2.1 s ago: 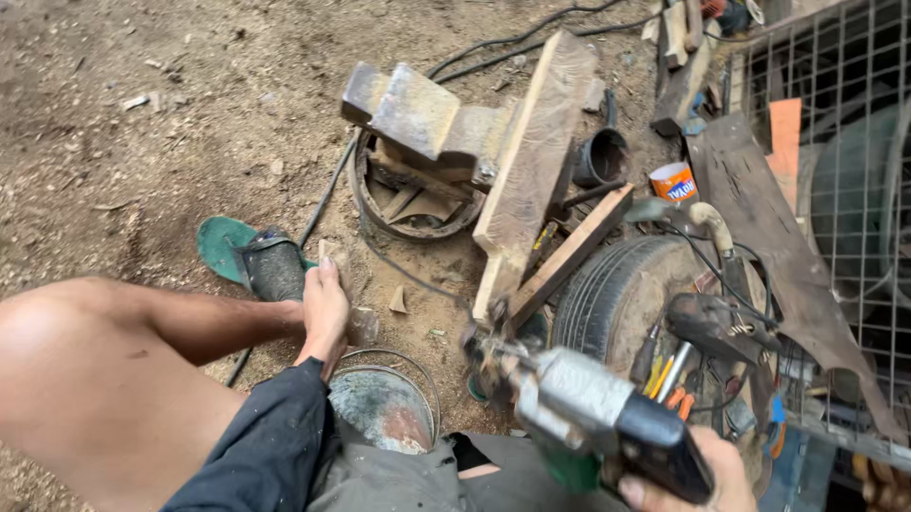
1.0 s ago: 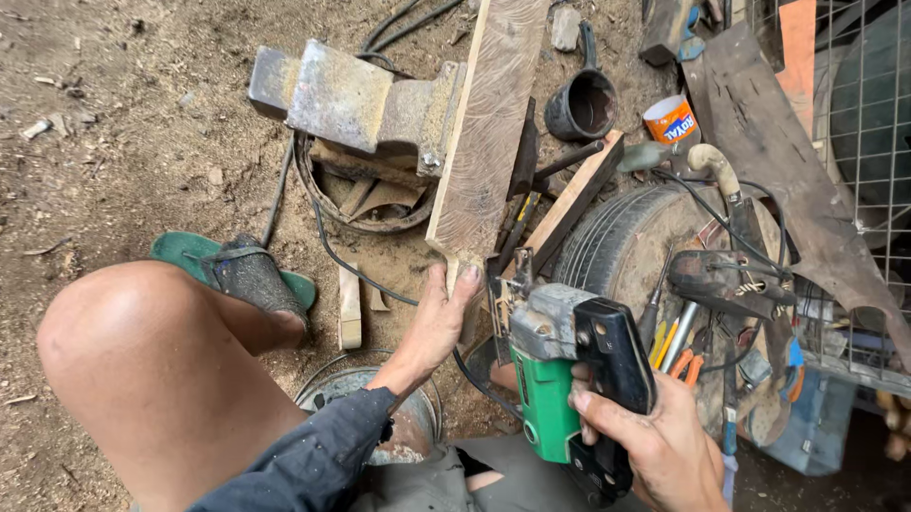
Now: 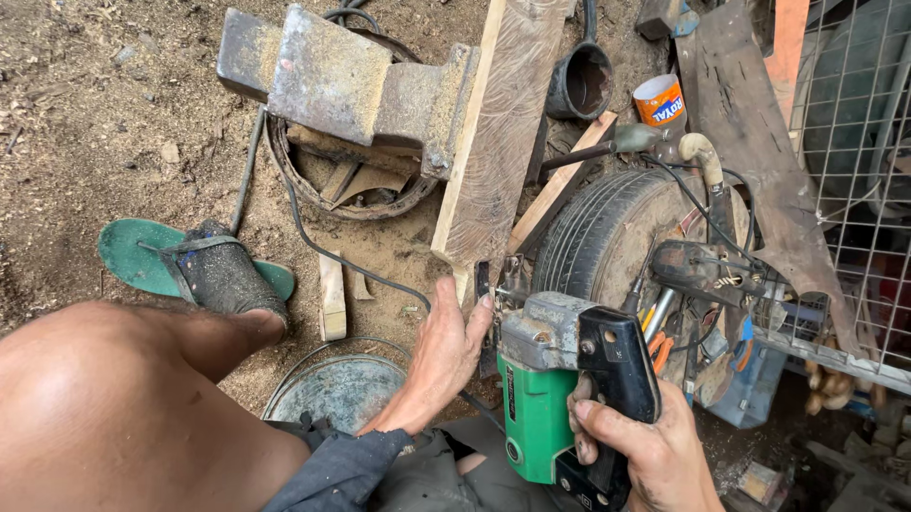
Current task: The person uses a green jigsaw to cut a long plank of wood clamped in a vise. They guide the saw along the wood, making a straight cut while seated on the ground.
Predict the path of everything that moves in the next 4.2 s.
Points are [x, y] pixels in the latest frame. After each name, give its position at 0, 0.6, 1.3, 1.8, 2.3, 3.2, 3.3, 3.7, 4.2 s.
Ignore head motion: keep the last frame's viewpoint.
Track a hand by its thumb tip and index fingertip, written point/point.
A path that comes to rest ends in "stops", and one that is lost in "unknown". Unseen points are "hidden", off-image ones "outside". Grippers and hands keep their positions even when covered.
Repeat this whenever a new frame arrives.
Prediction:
right hand: [584, 405]/[579, 394] [587, 405]/[581, 392] [585, 400]/[580, 387] [588, 397]/[586, 383] [590, 392]/[586, 372] [587, 395]/[583, 380] stops

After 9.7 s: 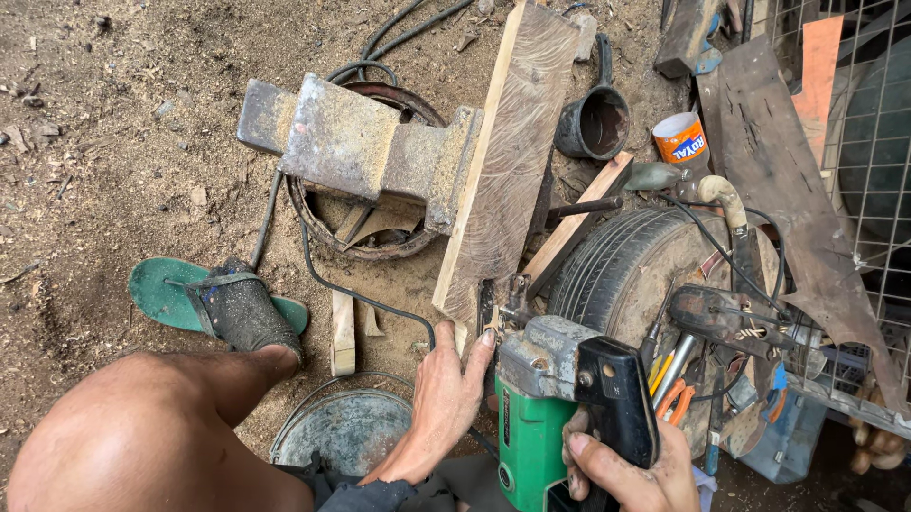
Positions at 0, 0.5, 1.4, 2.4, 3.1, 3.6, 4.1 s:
left hand: [487, 334]/[459, 334] [487, 335]/[459, 337] [488, 336]/[455, 328] [489, 330]/[449, 324] [491, 335]/[447, 323] [493, 342]/[438, 319] [492, 345]/[442, 327]

